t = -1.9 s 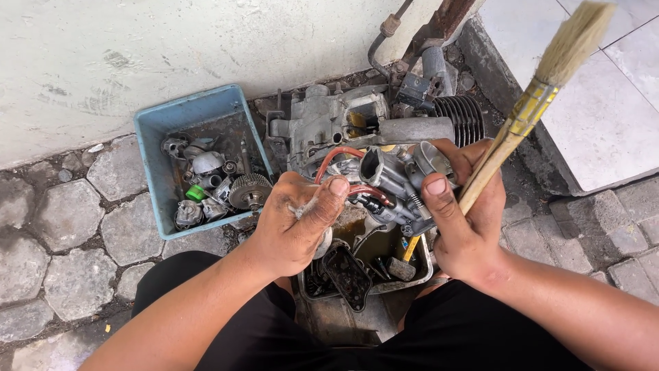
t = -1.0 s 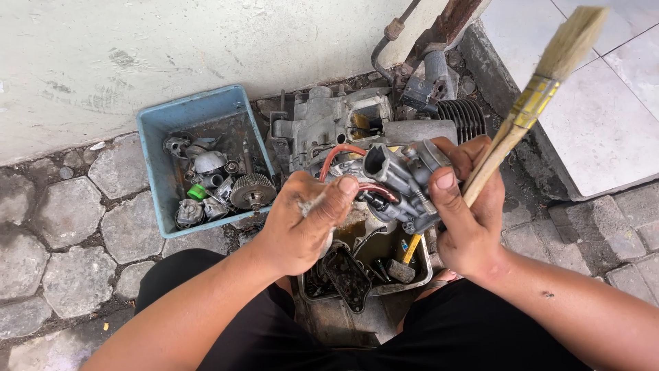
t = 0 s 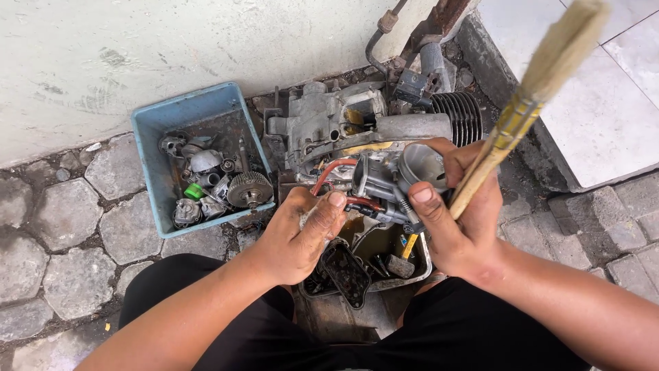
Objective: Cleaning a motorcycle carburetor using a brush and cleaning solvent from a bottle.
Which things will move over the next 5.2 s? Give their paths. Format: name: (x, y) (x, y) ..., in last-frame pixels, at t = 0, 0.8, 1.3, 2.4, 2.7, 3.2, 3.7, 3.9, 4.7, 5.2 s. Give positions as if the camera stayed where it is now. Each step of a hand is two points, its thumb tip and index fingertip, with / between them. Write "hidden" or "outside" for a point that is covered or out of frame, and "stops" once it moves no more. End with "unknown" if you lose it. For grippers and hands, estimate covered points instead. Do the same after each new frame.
metal carburetor with red hoses: (396, 185) (394, 161) (396, 154) (386, 153) (365, 166) (399, 142) (393, 157) (394, 154) (378, 150) (358, 142)
wooden-handled paintbrush: (502, 142) (493, 116) (504, 100) (479, 110) (443, 128) (507, 86) (503, 103) (503, 102) (470, 102) (443, 118)
left hand: (340, 215)/(364, 211) (325, 188)/(343, 170) (336, 194)/(344, 170) (275, 124)/(317, 107) (282, 141)/(363, 122) (339, 171)/(340, 148) (348, 176)/(336, 181) (347, 185)/(334, 188) (348, 169)/(335, 150) (271, 181)/(298, 220)
right hand: (422, 187)/(450, 184) (418, 160)/(442, 161) (430, 145)/(447, 151) (409, 154)/(433, 147) (386, 168)/(419, 170) (436, 126)/(460, 139) (428, 144)/(449, 150) (428, 144)/(447, 149) (405, 144)/(428, 148) (382, 139)/(402, 138)

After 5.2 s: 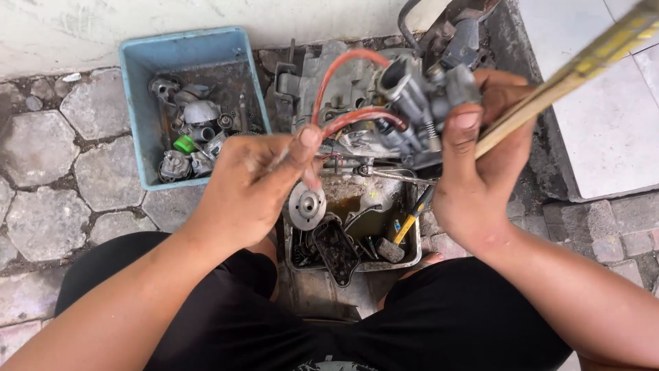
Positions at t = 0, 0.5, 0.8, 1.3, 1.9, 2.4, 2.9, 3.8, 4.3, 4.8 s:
metal carburetor with red hoses: (424, 108) (255, 151) (281, 198) (319, 203) (348, 204) (373, 196) (378, 220) (369, 222) (374, 213) (368, 221)
wooden-handled paintbrush: (551, 91) (342, 153) (420, 147) (430, 191) (403, 218) (440, 216) (442, 214) (434, 228) (438, 225) (450, 230)
left hand: (307, 141)/(322, 193) (261, 142)/(282, 129) (262, 178)/(292, 159) (286, 204)/(327, 193) (354, 202)/(351, 209) (390, 198)/(365, 191) (376, 209)/(366, 204) (366, 210)/(363, 210) (377, 207)/(359, 206) (368, 214)/(347, 196)
right hand: (459, 108)/(479, 111) (319, 209)/(320, 206) (421, 200)/(429, 152) (473, 268)/(457, 238) (403, 233)/(393, 217) (439, 224)/(432, 212) (442, 227)/(440, 220) (431, 239)/(421, 219) (435, 234)/(428, 218) (456, 235)/(443, 227)

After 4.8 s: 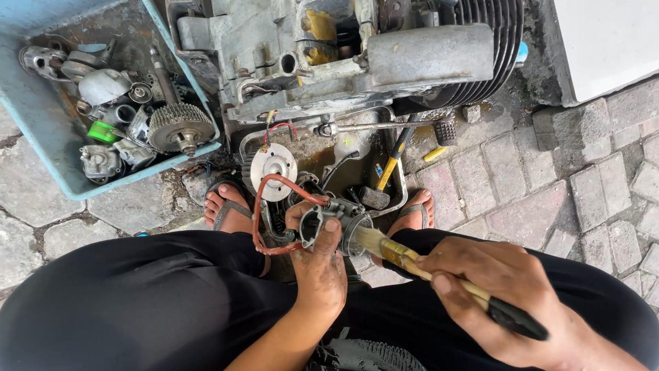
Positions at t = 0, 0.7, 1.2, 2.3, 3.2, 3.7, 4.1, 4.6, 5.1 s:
metal carburetor with red hoses: (336, 227) (333, 225) (333, 227) (334, 239) (342, 236) (348, 247) (338, 243) (333, 235) (334, 229)
wooden-handled paintbrush: (432, 272) (406, 286) (423, 281) (444, 273) (423, 289) (469, 272) (459, 274) (434, 297) (416, 300)
left hand: (333, 224)/(307, 195) (328, 221)/(325, 213) (312, 255)/(324, 220) (319, 240)/(323, 192) (323, 228)/(322, 206) (322, 238)/(332, 214) (309, 233)/(314, 220) (309, 229)/(318, 223) (314, 227)/(316, 216)
right hand: (440, 283)/(423, 264) (403, 302)/(384, 275) (430, 299)/(413, 274) (440, 271)/(434, 259) (419, 304)/(410, 288) (471, 286)/(465, 268) (457, 276)/(441, 255) (426, 299)/(409, 282) (413, 311)/(403, 296)

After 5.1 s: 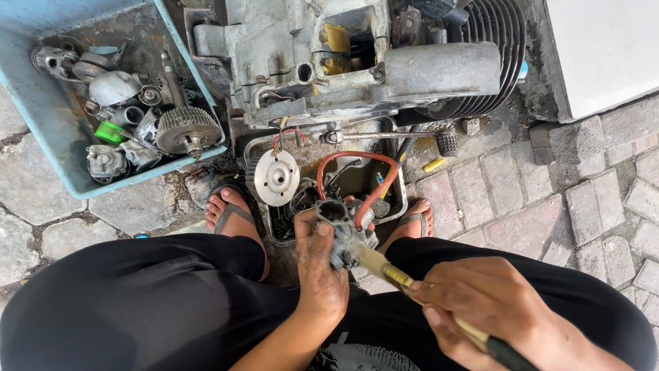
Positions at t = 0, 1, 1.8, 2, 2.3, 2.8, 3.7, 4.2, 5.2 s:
metal carburetor with red hoses: (345, 233) (338, 238) (333, 237) (343, 245) (336, 244) (347, 244) (323, 227) (321, 218) (321, 227)
wooden-handled paintbrush: (430, 301) (444, 286) (466, 287) (445, 282) (450, 296) (469, 303) (413, 296) (401, 292) (417, 295)
left hand: (327, 230)/(327, 220) (293, 230)/(328, 199) (319, 241)/(343, 219) (339, 251)/(321, 214) (333, 254)/(322, 231) (328, 245)/(362, 234) (291, 227)/(334, 205) (294, 219)/(331, 201) (288, 219)/(327, 207)
right hand: (427, 311)/(417, 297) (441, 293)/(425, 271) (476, 285)/(454, 266) (442, 292)/(432, 275) (444, 305)/(429, 284) (468, 304)/(446, 296) (408, 309)/(392, 281) (397, 304)/(382, 278) (410, 304)/(402, 293)

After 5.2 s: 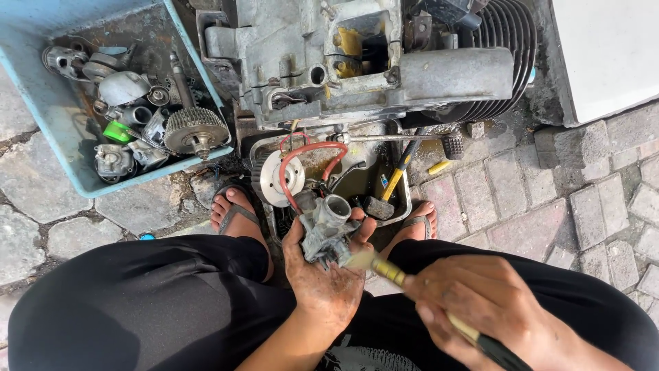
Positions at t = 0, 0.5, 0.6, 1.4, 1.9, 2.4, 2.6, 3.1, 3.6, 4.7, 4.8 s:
metal carburetor with red hoses: (328, 230) (340, 237) (341, 235) (332, 226) (335, 224) (319, 219) (321, 219) (314, 219) (315, 224) (360, 240) (360, 222)
wooden-handled paintbrush: (427, 299) (434, 297) (433, 293) (425, 291) (439, 266) (403, 311) (411, 295) (418, 253) (362, 284) (412, 310) (408, 295)
plastic bottle of green solvent with blue cap: (531, 76) (531, 76) (531, 76) (531, 76) (531, 76) (531, 76) (531, 76) (531, 76) (531, 76) outside outside
left hand: (296, 221)/(335, 210) (306, 232)/(330, 217) (310, 236)/(327, 218) (299, 220)/(329, 201) (301, 223)/(321, 200) (302, 224)/(326, 200) (309, 223)/(325, 195) (294, 230)/(312, 199) (294, 232)/(317, 203) (374, 275)/(353, 186) (365, 247)/(350, 186)
right hand: (420, 308)/(412, 297) (441, 318)/(425, 292) (439, 317)/(425, 293) (424, 300)/(412, 295) (437, 270)/(424, 251) (404, 343)/(388, 309) (405, 307)/(398, 291) (411, 273)/(406, 255) (544, 230)/(530, 190) outside outside

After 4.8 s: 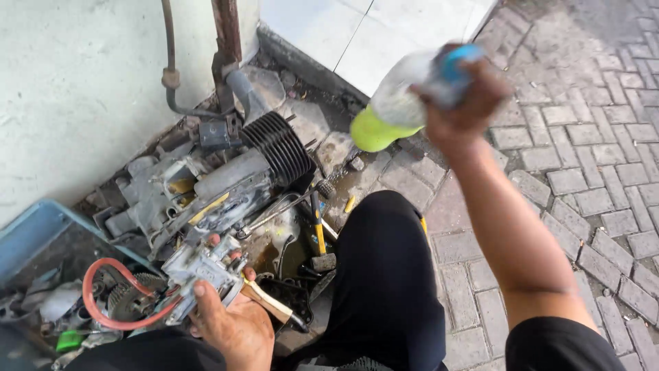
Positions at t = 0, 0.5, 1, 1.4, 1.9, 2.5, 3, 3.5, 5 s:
metal carburetor with red hoses: (203, 275) (177, 302) (126, 317) (138, 306) (135, 308) (130, 311) (135, 303) (122, 314) (108, 336)
wooden-handled paintbrush: (263, 299) (247, 315) (211, 326) (216, 318) (213, 323) (206, 326) (208, 324) (202, 336) (191, 352)
plastic bottle of green solvent with blue cap: (404, 100) (459, 187) (375, 199) (383, 189) (423, 193) (357, 229) (364, 241) (433, 149) (283, 307)
left hand: (199, 285)/(196, 260) (179, 314)/(157, 291) (123, 331)/(112, 343) (141, 313)/(124, 319) (135, 309)/(101, 305) (130, 319)/(125, 337) (134, 315)/(125, 348) (123, 334)/(119, 349) (110, 357)/(89, 370)
right hand: (407, 85)/(451, 64) (567, 101)/(574, 94) (511, 119)/(542, 88) (512, 115)/(523, 108) (519, 138)/(476, 122) (449, 182)/(506, 161) (486, 177)/(476, 176) (461, 159)/(436, 140) (394, 242)/(358, 238)

